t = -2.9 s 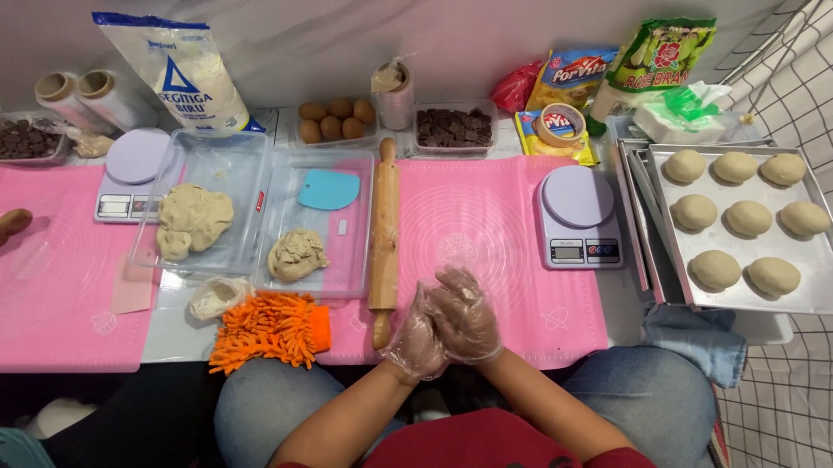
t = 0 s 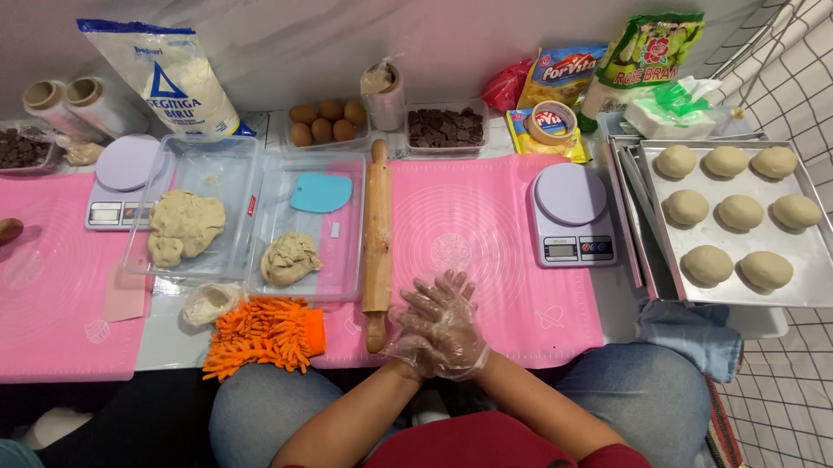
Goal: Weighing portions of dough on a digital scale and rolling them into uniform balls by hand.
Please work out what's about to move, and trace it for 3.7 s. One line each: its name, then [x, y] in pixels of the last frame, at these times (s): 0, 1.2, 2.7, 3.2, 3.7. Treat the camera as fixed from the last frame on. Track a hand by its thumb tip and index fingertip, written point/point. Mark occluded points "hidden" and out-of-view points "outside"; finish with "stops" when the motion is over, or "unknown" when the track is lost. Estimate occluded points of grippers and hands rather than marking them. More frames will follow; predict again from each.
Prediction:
left hand: [449, 289]/[427, 274] [439, 303]/[429, 280] [412, 288]/[443, 269] [410, 290]/[450, 273] [402, 285]/[454, 269]
right hand: [442, 307]/[432, 293] [435, 318]/[424, 297] [424, 324]/[424, 291] [430, 334]/[429, 295] [434, 334]/[431, 314]

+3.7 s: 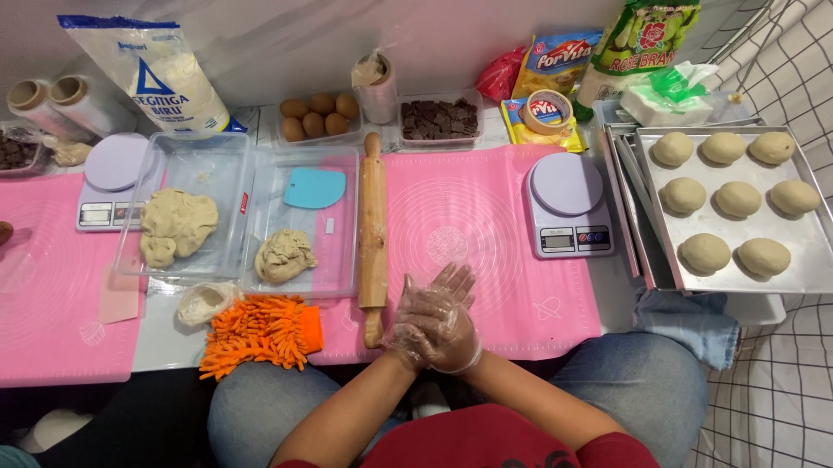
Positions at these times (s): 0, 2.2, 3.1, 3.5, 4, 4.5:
left hand: [399, 277]/[451, 260] [407, 295]/[432, 273] [417, 265]/[448, 258] [397, 266]/[442, 253] [405, 263]/[441, 252] [397, 269]/[402, 266]
right hand: [432, 325]/[428, 306] [445, 270]/[458, 263] [449, 291]/[442, 256] [422, 317]/[408, 278] [464, 295]/[437, 257] [404, 338]/[401, 321]

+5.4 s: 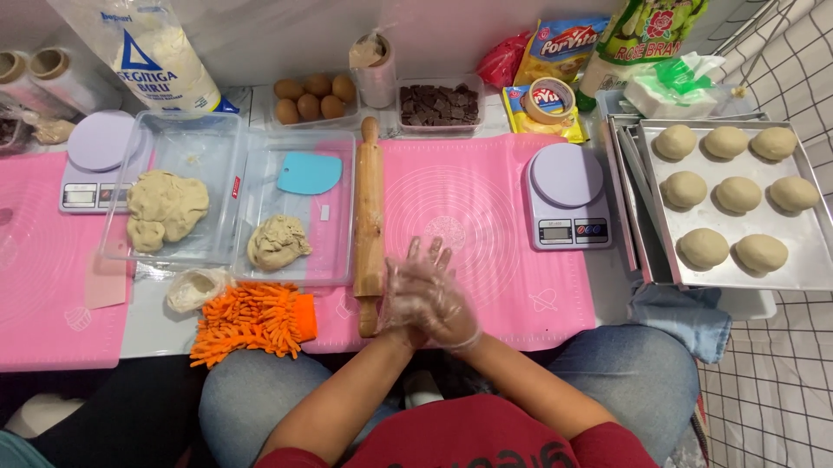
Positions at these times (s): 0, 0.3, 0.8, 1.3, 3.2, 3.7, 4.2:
small round dough ball: hidden hidden [418, 286] hidden hidden [432, 298] hidden
left hand: [380, 251]/[425, 233] [358, 244]/[395, 218] [395, 250]/[432, 233] [378, 251]/[422, 233] [406, 271]/[430, 248] [402, 259]/[444, 249] [386, 253]/[429, 234]
right hand: [414, 307]/[407, 280] [399, 346]/[404, 337] [459, 292]/[443, 258] [402, 317]/[401, 304] [408, 293]/[406, 279] [459, 284]/[443, 248] [424, 328]/[426, 315]

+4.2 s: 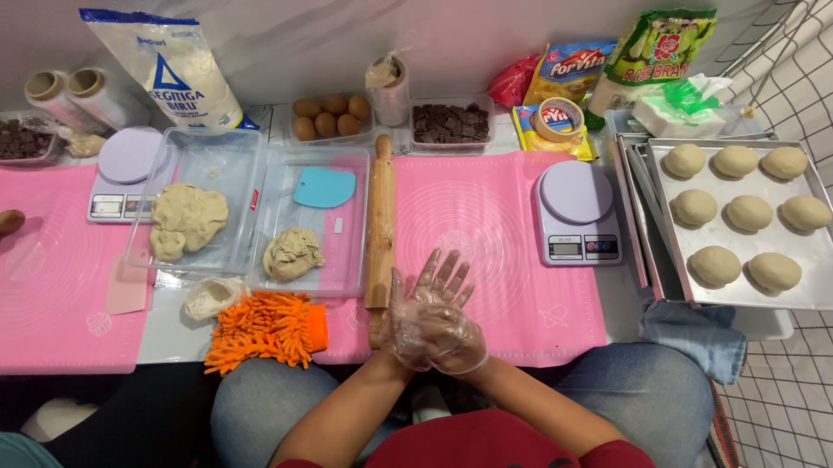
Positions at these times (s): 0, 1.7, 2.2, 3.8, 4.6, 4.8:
left hand: [396, 268]/[439, 250] [402, 264]/[445, 254] [412, 261]/[450, 253] [399, 270]/[413, 252] [414, 264]/[441, 253] [395, 260]/[427, 246]
right hand: [432, 344]/[434, 331] [419, 319]/[414, 303] [442, 331]/[417, 290] [409, 334]/[405, 316] [423, 311]/[418, 285] [407, 324]/[407, 310]

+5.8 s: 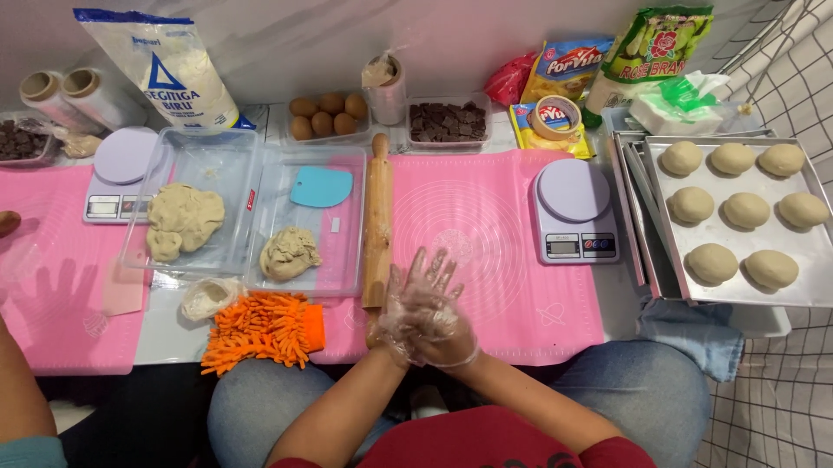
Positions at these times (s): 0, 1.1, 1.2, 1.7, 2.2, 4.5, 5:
left hand: [392, 280]/[421, 251] [410, 263]/[445, 248] [395, 264]/[434, 246] [412, 272]/[442, 258] [403, 270]/[434, 258] [422, 262]/[456, 258] [407, 269]/[445, 259]
right hand: [474, 306]/[471, 273] [409, 331]/[405, 314] [412, 344]/[412, 324] [461, 301]/[451, 264] [410, 320]/[415, 303] [446, 304]/[444, 285] [436, 313]/[446, 266]

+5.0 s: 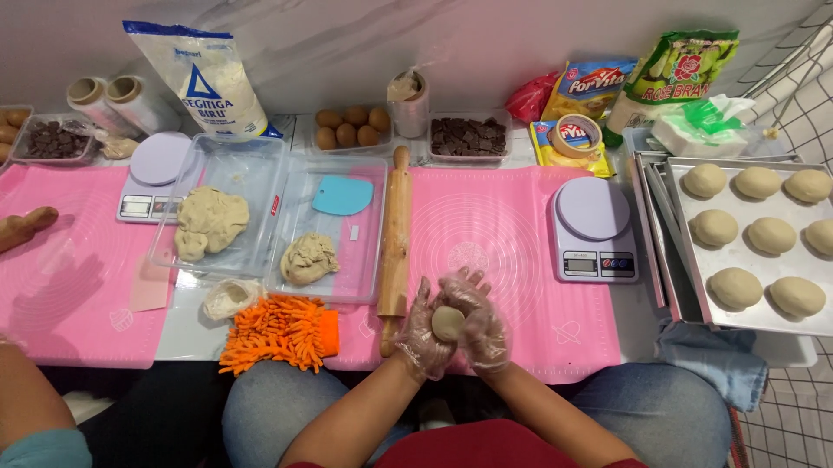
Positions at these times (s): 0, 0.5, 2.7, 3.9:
left hand: [424, 279]/[462, 271] [413, 282]/[461, 271] [439, 311]/[429, 293] [401, 278]/[447, 259]
right hand: [452, 324]/[463, 278] [426, 344]/[425, 329] [427, 346]/[424, 319] [424, 347]/[426, 327]

